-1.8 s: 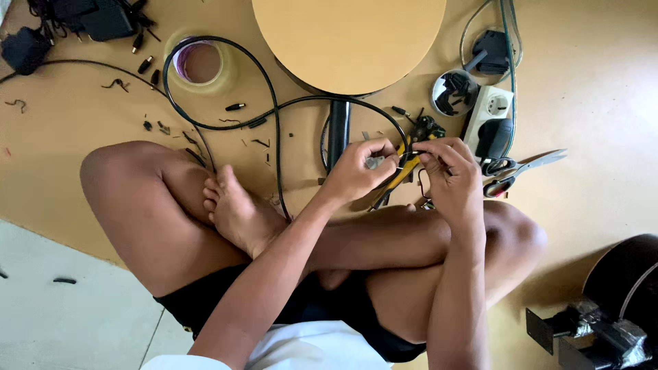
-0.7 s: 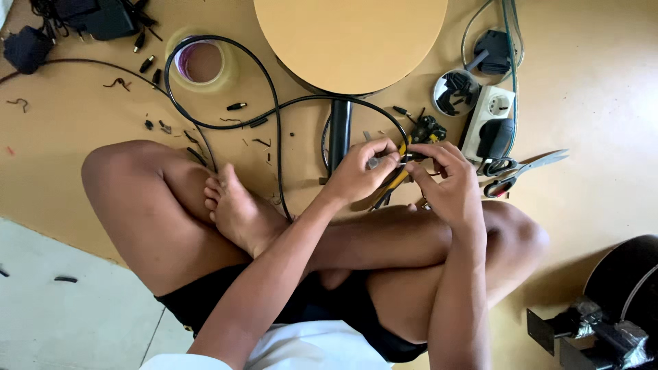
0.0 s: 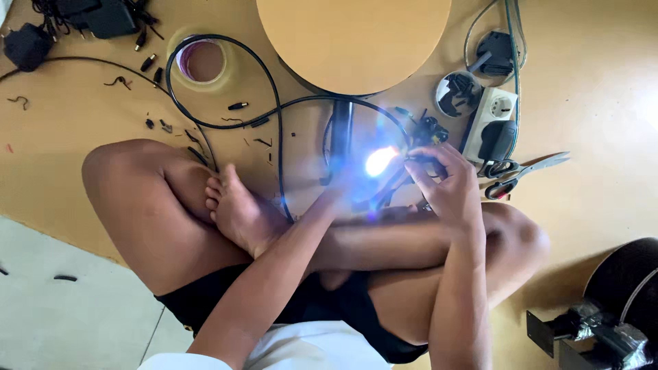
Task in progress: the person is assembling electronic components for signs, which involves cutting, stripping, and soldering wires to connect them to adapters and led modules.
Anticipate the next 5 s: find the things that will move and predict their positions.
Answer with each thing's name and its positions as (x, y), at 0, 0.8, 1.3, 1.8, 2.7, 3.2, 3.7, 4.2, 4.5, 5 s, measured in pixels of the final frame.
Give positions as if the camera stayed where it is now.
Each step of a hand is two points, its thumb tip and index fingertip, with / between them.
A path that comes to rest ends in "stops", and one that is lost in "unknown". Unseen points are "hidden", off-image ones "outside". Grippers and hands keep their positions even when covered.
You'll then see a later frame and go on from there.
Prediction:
small white LED module: (379, 161) (389, 153) (412, 160) (378, 138) (375, 140) (369, 135) (369, 139) (384, 143) (384, 136) (376, 142)
thin black adapter cable: (414, 158) hidden hidden (422, 144) (416, 146) (412, 147) (414, 150) stops
left hand: (379, 165)/(380, 171) (360, 174)/(354, 191) (349, 181)/(357, 178) (366, 164)/(353, 136) (351, 175)/(352, 166) (339, 184)/(338, 172) (346, 160)/(339, 158) (385, 153)/(364, 156) (391, 147)/(384, 114) (357, 172)/(354, 155)
right hand: (408, 164)/(411, 157) (438, 160)/(437, 151) (436, 161)/(447, 158) (420, 146)/(424, 138) (414, 148)/(414, 143) (412, 150)/(413, 143) (413, 151)/(414, 146) (417, 150)/(417, 148) stops

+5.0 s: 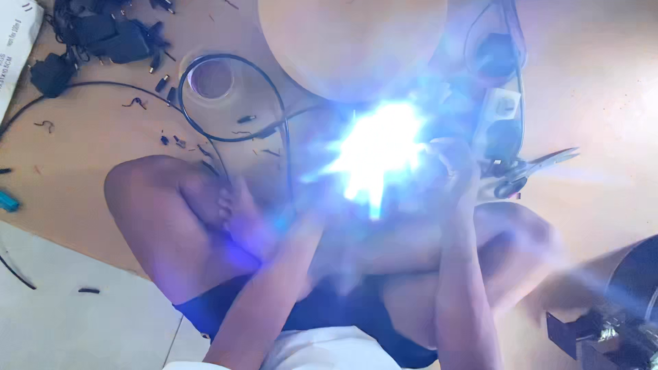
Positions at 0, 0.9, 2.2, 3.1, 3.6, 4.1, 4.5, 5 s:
small white LED module: (378, 146) (372, 143) (374, 142) (374, 142) (373, 142) (363, 129) (343, 134) (170, 142)
thin black adapter cable: (413, 153) (411, 153) hidden hidden hidden (425, 143) (434, 141) (428, 147)
left hand: (361, 176)/(358, 159) (355, 173)/(349, 176) (353, 183)/(349, 189) (353, 180)/(350, 181) (351, 181)/(350, 182) (370, 140)/(362, 117) (347, 149)/(338, 126) (185, 146)/(161, 139)
right hand: (414, 155)/(416, 152) (408, 151)/(408, 147) (414, 155)/(411, 146) (411, 154)/(410, 148) (410, 153)/(407, 147) (429, 140)/(428, 135) (428, 138)/(432, 135) (422, 148)/(427, 141)

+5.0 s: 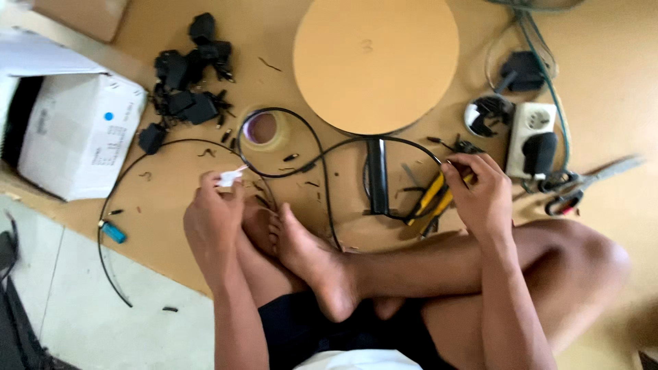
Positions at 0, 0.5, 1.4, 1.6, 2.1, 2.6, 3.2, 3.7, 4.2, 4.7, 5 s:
black power adapter: (539, 153) (539, 153) (539, 153) (539, 153) (535, 145) (551, 140) (467, 147) (441, 153) stops
thin black adapter cable: (449, 164) (442, 166) (429, 196) (428, 196) (414, 206) (435, 221) (442, 230) (450, 234) (398, 205) (413, 205) (400, 199)
thin grey cutter blade: (409, 175) (409, 175) (409, 175) (409, 175) (409, 175) (409, 175) (409, 175) (409, 175) (405, 171) (401, 167) (399, 164)
left hand: (240, 181)/(222, 178) (216, 188)/(203, 179) (432, 222)/(420, 199) (432, 203)/(435, 208) (416, 210)/(425, 224) (437, 224)/(442, 240) (441, 235)/(443, 233) (446, 244)/(446, 244) (400, 216)/(407, 218) (404, 216)/(407, 218) (394, 210)/(401, 209)
right hand: (444, 166)/(448, 159) (435, 173)/(436, 165) (425, 190)/(430, 188) (434, 193)/(434, 186) (514, 150)/(546, 147) (535, 140)/(560, 146) (460, 130)/(483, 133) (433, 151)/(449, 136) (406, 180)/(414, 183) (412, 181)/(414, 186) (399, 180)/(408, 175)

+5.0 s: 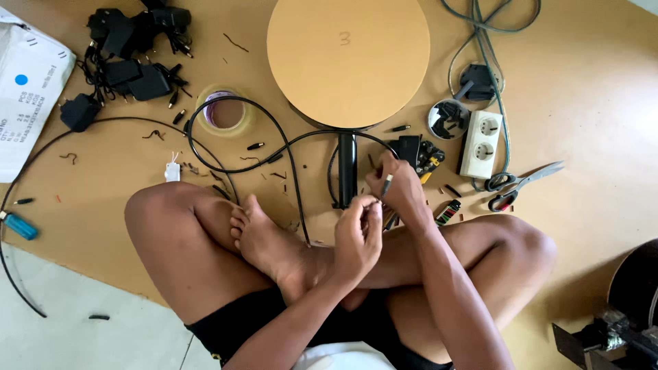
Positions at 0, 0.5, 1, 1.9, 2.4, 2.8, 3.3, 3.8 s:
thin black adapter cable: (381, 195) (406, 178) (394, 179) (391, 187) (386, 184) (372, 167) (385, 168) (397, 180)
scissors with black and red handles: (518, 183) (518, 183) (518, 183) (513, 182) (525, 180) (522, 174) (403, 205) (411, 203)
thin grey cutter blade: (372, 161) (466, 168) (441, 178) hidden hidden hidden hidden hidden
left hand: (376, 206)/(382, 205) (402, 182)/(404, 179) (391, 185)/(392, 181) (385, 191)/(385, 187) (385, 188)/(382, 183) (365, 174)/(367, 170) (376, 172)/(377, 173) (394, 183)/(396, 180)
right hand: (372, 177)/(379, 173) (466, 180)/(474, 181) (447, 181)/(454, 179) (500, 185)/(496, 201) (509, 183)/(509, 190) (503, 191)/(511, 177) (408, 239)/(402, 204) (410, 224)/(398, 197)

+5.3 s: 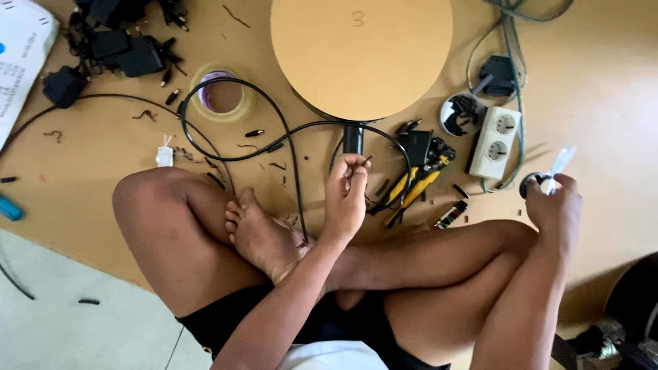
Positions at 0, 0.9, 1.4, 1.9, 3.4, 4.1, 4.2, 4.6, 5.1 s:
thin black adapter cable: (365, 162) (390, 174) (398, 177) (393, 174) (407, 187) (391, 175) (393, 177) (398, 180) (392, 178)
scissors with black and red handles: (548, 181) (527, 173) stops
thin grey cutter blade: hidden (443, 176) hidden hidden (422, 164) (403, 168) (405, 170) (403, 171) (398, 179)
left hand: (364, 171)/(369, 166) (386, 179)/(390, 174) (392, 184)/(393, 177) (390, 177)/(392, 174) (405, 189)/(404, 185) (392, 179)/(391, 180) (392, 180)/(390, 180) (395, 186)/(396, 181) (390, 182)/(388, 182)
right hand: (533, 181)/(557, 176) (468, 176)/(469, 173) (438, 178)/(457, 181) (449, 180)/(460, 184) (419, 178)/(418, 179) (413, 183)/(415, 178) (409, 181)/(412, 173) (409, 182)/(410, 180) (405, 189)/(406, 188)

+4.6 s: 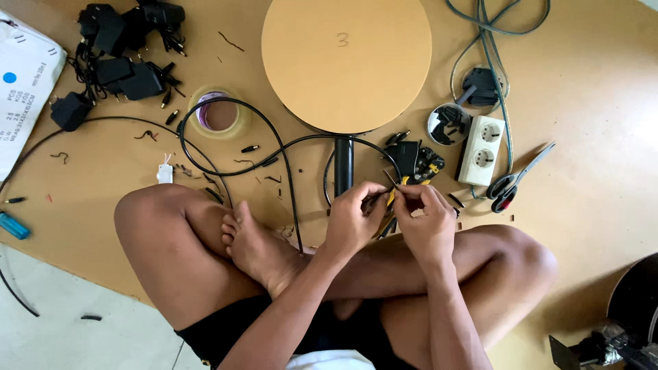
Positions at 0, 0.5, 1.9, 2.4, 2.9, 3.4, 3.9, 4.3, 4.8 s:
thin black adapter cable: (388, 190) (381, 188) (377, 187) (377, 185) (372, 183) (377, 182) (374, 179) (376, 178) (379, 192)
thin grey cutter blade: (392, 181) (387, 189) (382, 198) (381, 197) (374, 200) (380, 196) hidden hidden hidden
left hand: (385, 195)/(385, 191) (379, 192)/(378, 192) (372, 189)/(374, 193) (370, 188)/(372, 196) (361, 184)/(369, 192) (363, 185)/(372, 199) (363, 181)/(371, 196) (367, 182)/(375, 194) (374, 189)/(380, 199)
right hand: (398, 191)/(399, 189) (395, 198)/(395, 197) (393, 202)/(392, 202) (388, 200)/(388, 201) (387, 205)/(386, 206) (388, 203)/(388, 205) (408, 198)/(414, 197) (430, 208)/(435, 203) (424, 206)/(404, 177)

